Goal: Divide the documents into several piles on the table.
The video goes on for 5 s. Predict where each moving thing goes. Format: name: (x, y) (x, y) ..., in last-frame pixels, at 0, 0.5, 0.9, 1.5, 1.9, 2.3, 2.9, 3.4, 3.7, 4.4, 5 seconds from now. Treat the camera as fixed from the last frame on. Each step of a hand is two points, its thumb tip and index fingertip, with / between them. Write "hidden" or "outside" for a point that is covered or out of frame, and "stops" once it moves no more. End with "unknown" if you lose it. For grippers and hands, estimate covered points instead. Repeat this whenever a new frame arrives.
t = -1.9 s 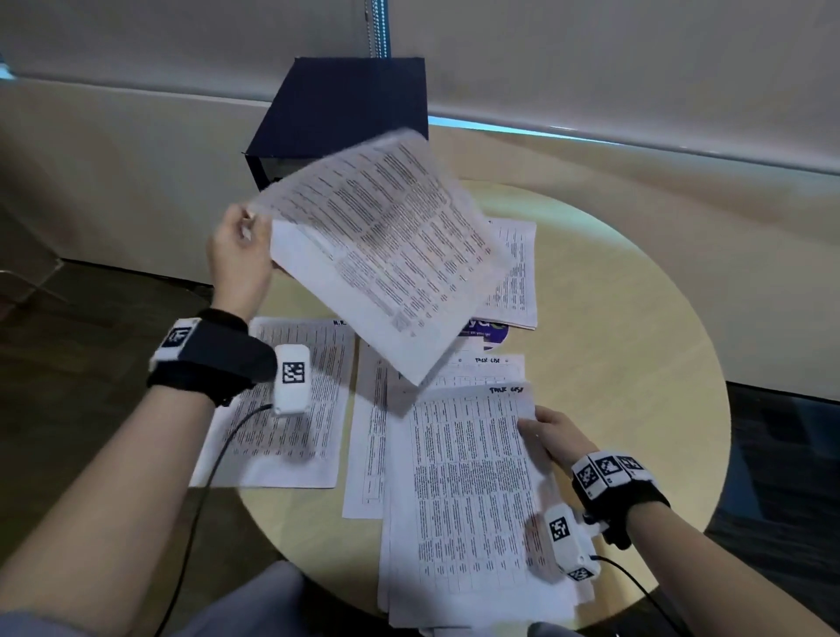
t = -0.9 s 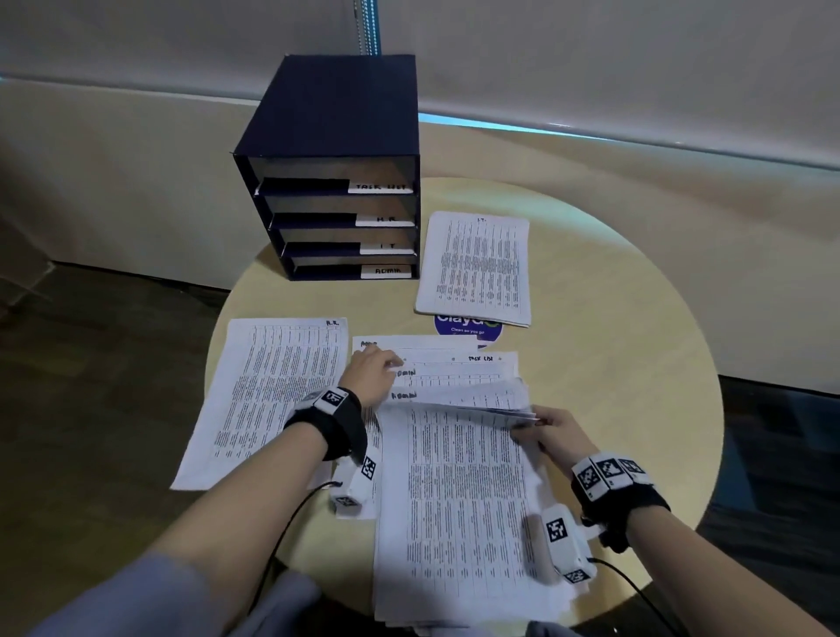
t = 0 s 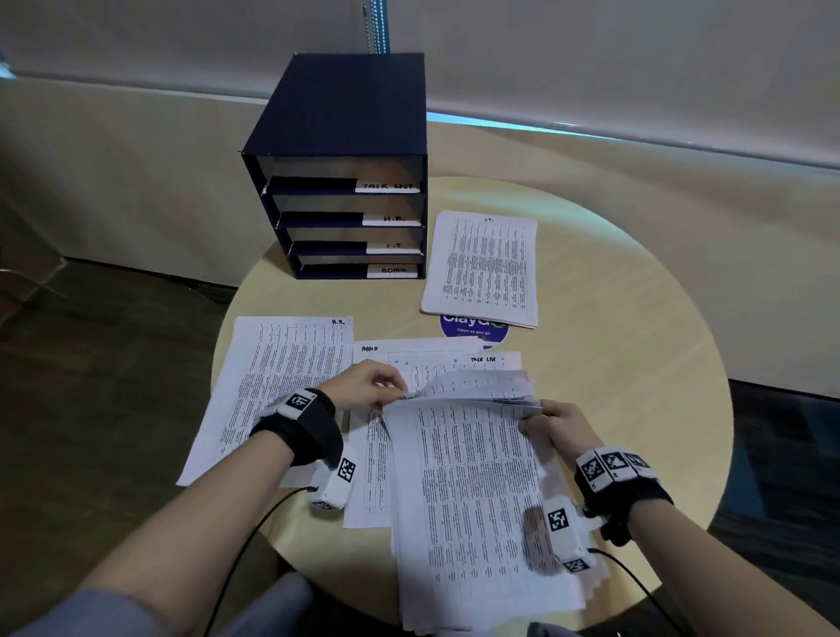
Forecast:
paper stack marked Task List: (479, 506) (482, 509) (478, 500) (474, 500) (477, 501) (478, 517) (471, 509) (470, 510) (469, 498) (514, 289) (505, 284)
paper stack marked Admin: (374, 466) (374, 466) (374, 466) (374, 466) (374, 466) (374, 466) (374, 466) (422, 371) (437, 361) (477, 452) (477, 452)
printed Task List sheet: (466, 363) (466, 369) (468, 358) (383, 329) (363, 317) (420, 377) (471, 509) hidden hidden hidden hidden
left hand: (402, 395)/(403, 398) (411, 369)/(406, 366) (412, 339)/(414, 342) (294, 251)/(302, 262) (247, 244)/(253, 256) (323, 318)/(326, 313) (402, 375)/(401, 396) (382, 352)/(383, 342) (396, 350)/(389, 349) (410, 222)/(432, 211) (458, 274)/(441, 244)
right hand: (522, 429)/(516, 423) (531, 434)/(524, 431) (526, 427)/(517, 421) (524, 418)/(518, 424) (527, 422)/(521, 427) (528, 423)/(523, 427) (520, 439)/(516, 423) (524, 446)/(539, 439) (533, 438)/(536, 430) (592, 245)/(588, 230) (525, 276)/(535, 261)

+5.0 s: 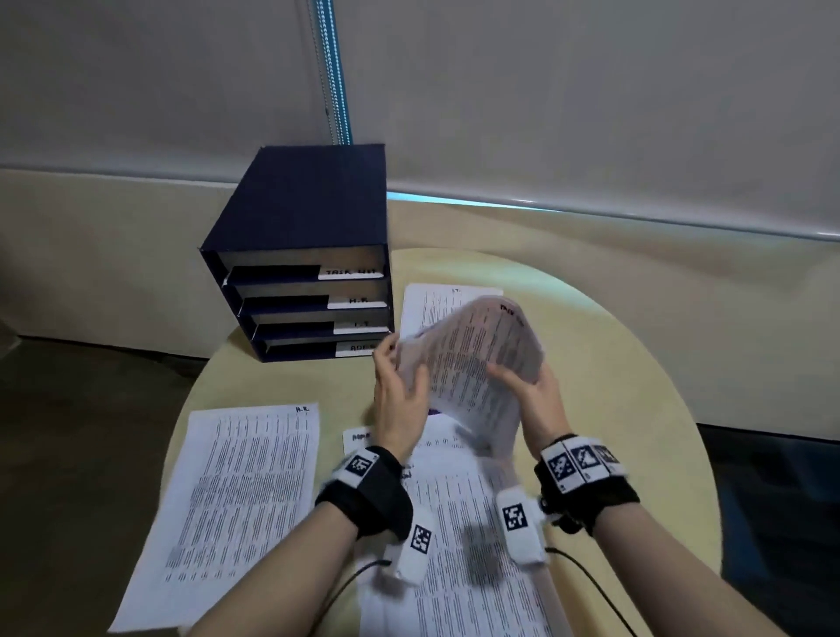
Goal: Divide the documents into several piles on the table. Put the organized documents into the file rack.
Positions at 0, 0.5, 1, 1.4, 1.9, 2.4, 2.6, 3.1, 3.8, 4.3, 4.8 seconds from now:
paper stack marked Task List: (470, 368) (453, 357) (456, 340) (577, 382) (600, 421) stops
paper stack marked Admin: (457, 539) (457, 539) (457, 539) (457, 539) (459, 567) (450, 588) (452, 586) (466, 600) (465, 606) (462, 596) (452, 576)
left hand: (421, 364)/(402, 334) (415, 343)/(387, 336) (421, 353)/(395, 346) (439, 402)/(448, 397) (408, 490)/(404, 471) (396, 490)/(391, 479) (389, 490)/(382, 480) (376, 494)/(378, 475) (372, 473)/(370, 473) (365, 466)/(357, 473) (357, 482)/(327, 483)
right hand: (487, 366)/(496, 348) (503, 358)/(500, 357) (497, 392)/(500, 379) (643, 420)/(640, 413) (564, 452)/(562, 443) (498, 510)/(517, 517) (506, 509)/(516, 516) (545, 528)/(542, 530) (504, 532)/(514, 517) (507, 520)/(511, 512) (490, 507)/(510, 496)

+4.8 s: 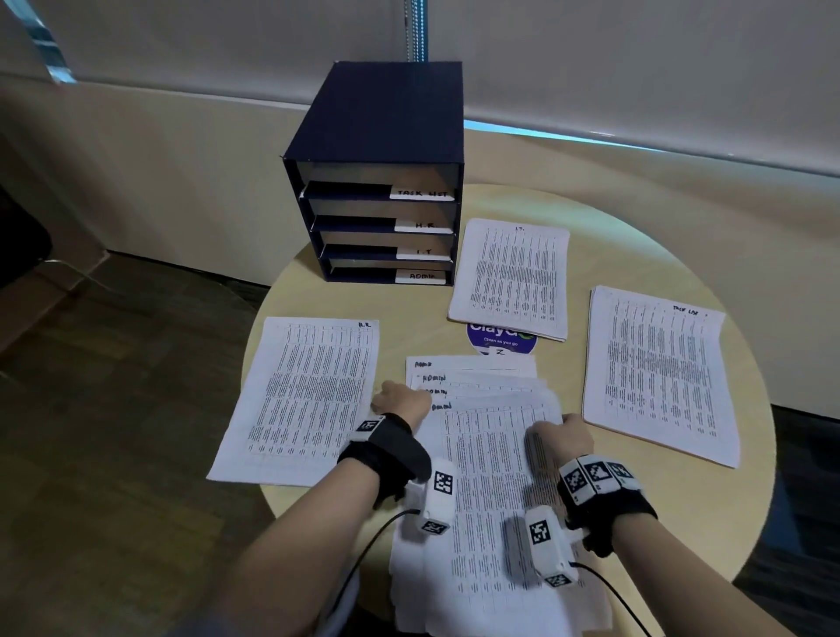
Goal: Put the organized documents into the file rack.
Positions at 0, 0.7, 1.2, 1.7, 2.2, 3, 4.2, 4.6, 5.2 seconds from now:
paper stack marked H.R.: (303, 397) (303, 397) (303, 397) (303, 397) (303, 397) (303, 397) (321, 405) (383, 416) (415, 293)
paper stack marked Admin: (488, 493) (537, 280) (486, 311) (491, 295) (405, 346) (394, 279) hidden hidden hidden
left hand: (414, 394)/(384, 393) (480, 275)/(441, 256) (441, 327)/(398, 304) (433, 346)/(413, 335) (345, 378)/(346, 360) (347, 287)/(375, 317) (299, 385)/(261, 367) (359, 397)/(304, 390) (380, 308)/(364, 290)
right hand: (538, 431)/(558, 426) (602, 268)/(604, 248) (526, 318)/(547, 303) (531, 342)/(533, 331) (472, 369)/(463, 355) (444, 325)/(439, 327) (421, 396)/(421, 389) (424, 407)/(421, 399) (449, 318)/(459, 303)

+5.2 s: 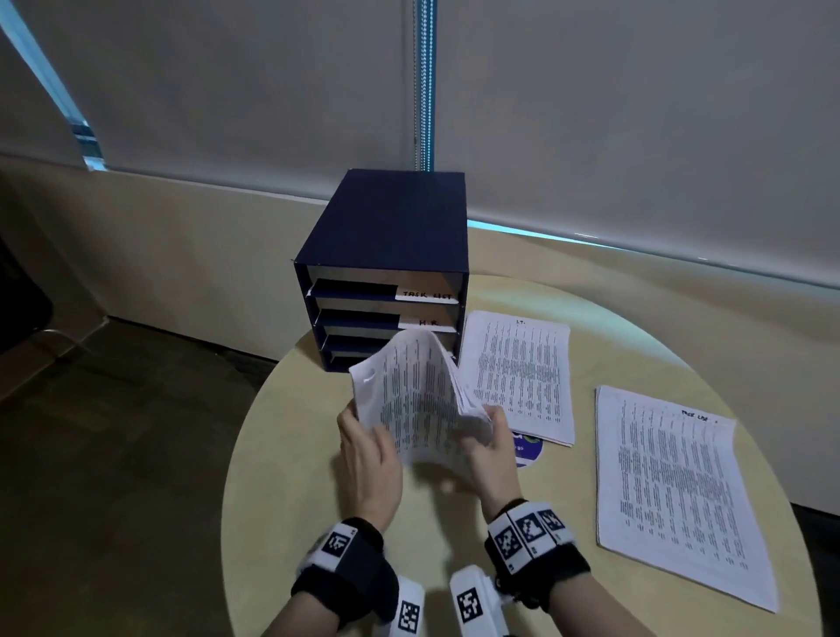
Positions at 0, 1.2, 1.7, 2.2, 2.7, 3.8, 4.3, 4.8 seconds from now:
paper stack marked H.R.: (417, 401) (398, 358) (387, 315) hidden hidden hidden hidden hidden
paper stack marked I.T.: (517, 373) (517, 373) (517, 373) (515, 364) (516, 389) (411, 423) (402, 355) (389, 332)
left hand: (381, 420)/(366, 400) (339, 330)/(354, 339) (391, 323)/(394, 323) (449, 398)/(442, 388) (462, 410)/(449, 406) (367, 442)/(370, 431) (332, 356)/(356, 371) (388, 342)/(383, 341)
right hand: (453, 433)/(464, 417) (464, 401)/(454, 398) (477, 382)/(469, 393) (569, 421)/(578, 420) (567, 455)/(576, 435) (487, 459)/(476, 447) (465, 414)/(452, 405) (492, 414)/(490, 416)

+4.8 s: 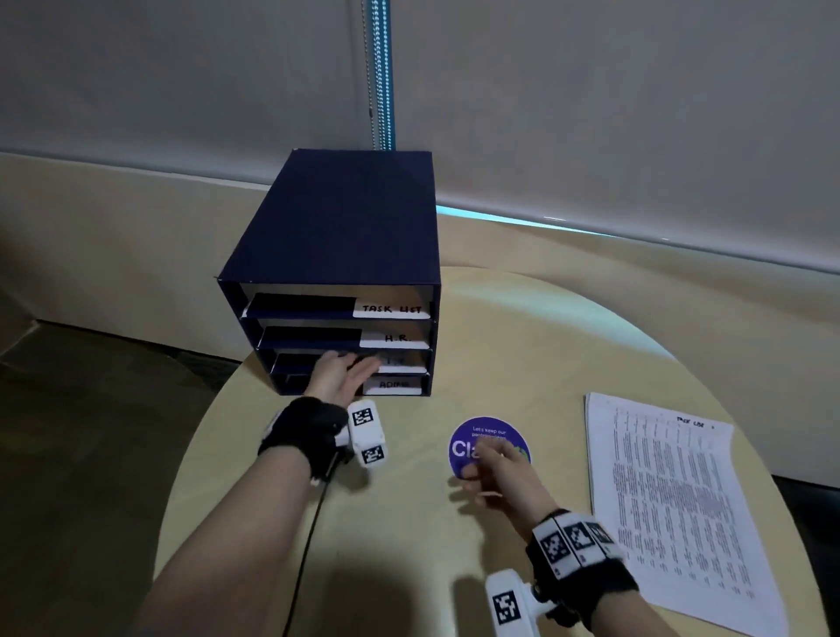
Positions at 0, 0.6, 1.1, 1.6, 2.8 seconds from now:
paper stack marked Task List: (676, 499) (654, 498) (537, 505) (386, 447) (341, 301)
left hand: (349, 363)/(345, 359) (609, 506)/(592, 495) (489, 477)/(468, 468) (290, 442)/(293, 426) (323, 316)/(334, 310)
right hand: (474, 448)/(472, 448) (747, 560)/(765, 560) (630, 577)/(615, 541) (493, 459)/(470, 435) (458, 416)/(448, 417)

